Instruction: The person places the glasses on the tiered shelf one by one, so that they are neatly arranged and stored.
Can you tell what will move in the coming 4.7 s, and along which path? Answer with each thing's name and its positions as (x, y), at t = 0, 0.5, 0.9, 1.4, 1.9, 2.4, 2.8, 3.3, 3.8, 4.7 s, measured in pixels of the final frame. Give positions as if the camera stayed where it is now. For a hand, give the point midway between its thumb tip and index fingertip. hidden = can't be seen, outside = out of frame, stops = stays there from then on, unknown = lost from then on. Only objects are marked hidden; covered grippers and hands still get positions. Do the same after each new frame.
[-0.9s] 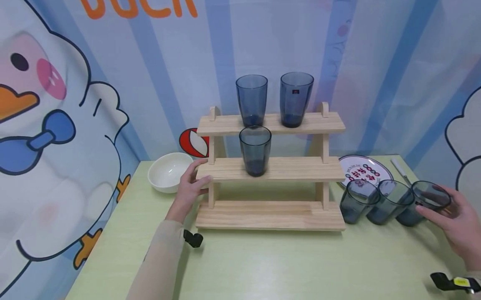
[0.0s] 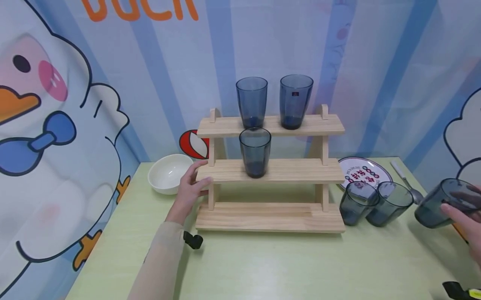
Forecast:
blue-gray glass tumbler: (446, 203) (436, 191) (427, 181) (416, 168) (375, 161) (339, 155) (322, 152) (311, 152) (304, 152) (297, 151)

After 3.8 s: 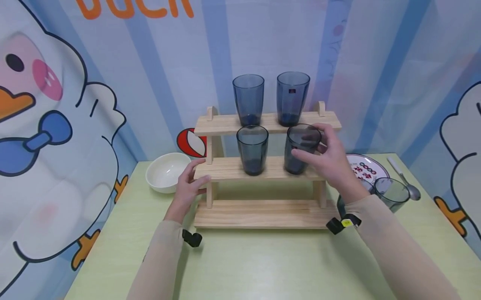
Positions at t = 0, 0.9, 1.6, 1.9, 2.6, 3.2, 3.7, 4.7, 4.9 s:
right hand: (296, 139) (290, 137) (291, 140) (300, 144) (345, 152) (380, 163) (383, 177) (374, 186) (374, 186)

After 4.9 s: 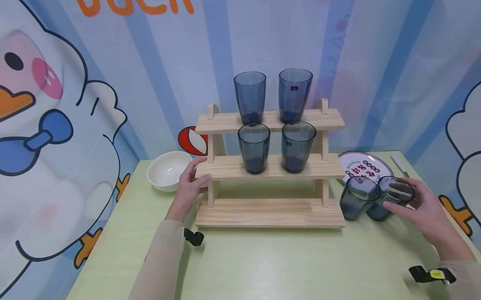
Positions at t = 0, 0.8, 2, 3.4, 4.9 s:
blue-gray glass tumbler: (390, 198) (396, 200) (437, 194) (317, 196) (268, 196)
right hand: (378, 185) (385, 186) (428, 179) (311, 183) (264, 186)

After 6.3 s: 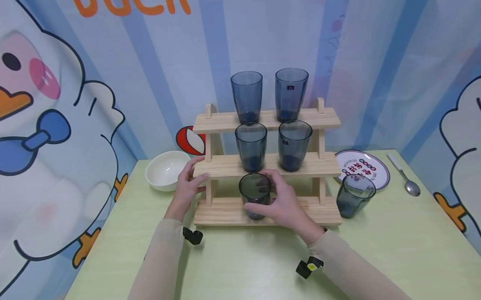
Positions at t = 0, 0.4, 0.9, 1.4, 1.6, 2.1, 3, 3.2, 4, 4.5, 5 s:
blue-gray glass tumbler: (355, 196) (355, 196) (355, 196) (355, 196) (355, 196) (355, 196) (356, 197) (357, 198) (360, 195) (336, 195) (313, 194)
right hand: (251, 186) (258, 186) (292, 186) (333, 181) (344, 178) (350, 182) (348, 185) (350, 185) (353, 184) (329, 184) (306, 185)

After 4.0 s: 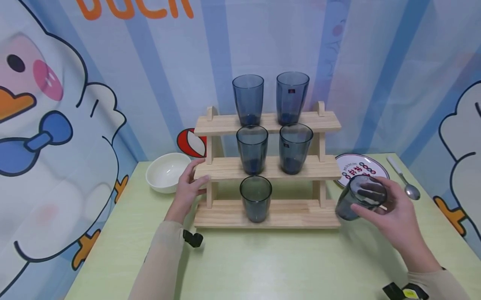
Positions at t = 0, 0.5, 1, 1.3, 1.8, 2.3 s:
blue-gray glass tumbler: (361, 197) (337, 197) (314, 196) (306, 197) (300, 197) (298, 198)
right hand: (353, 187) (330, 187) (306, 187) (299, 188) (294, 188) (292, 187)

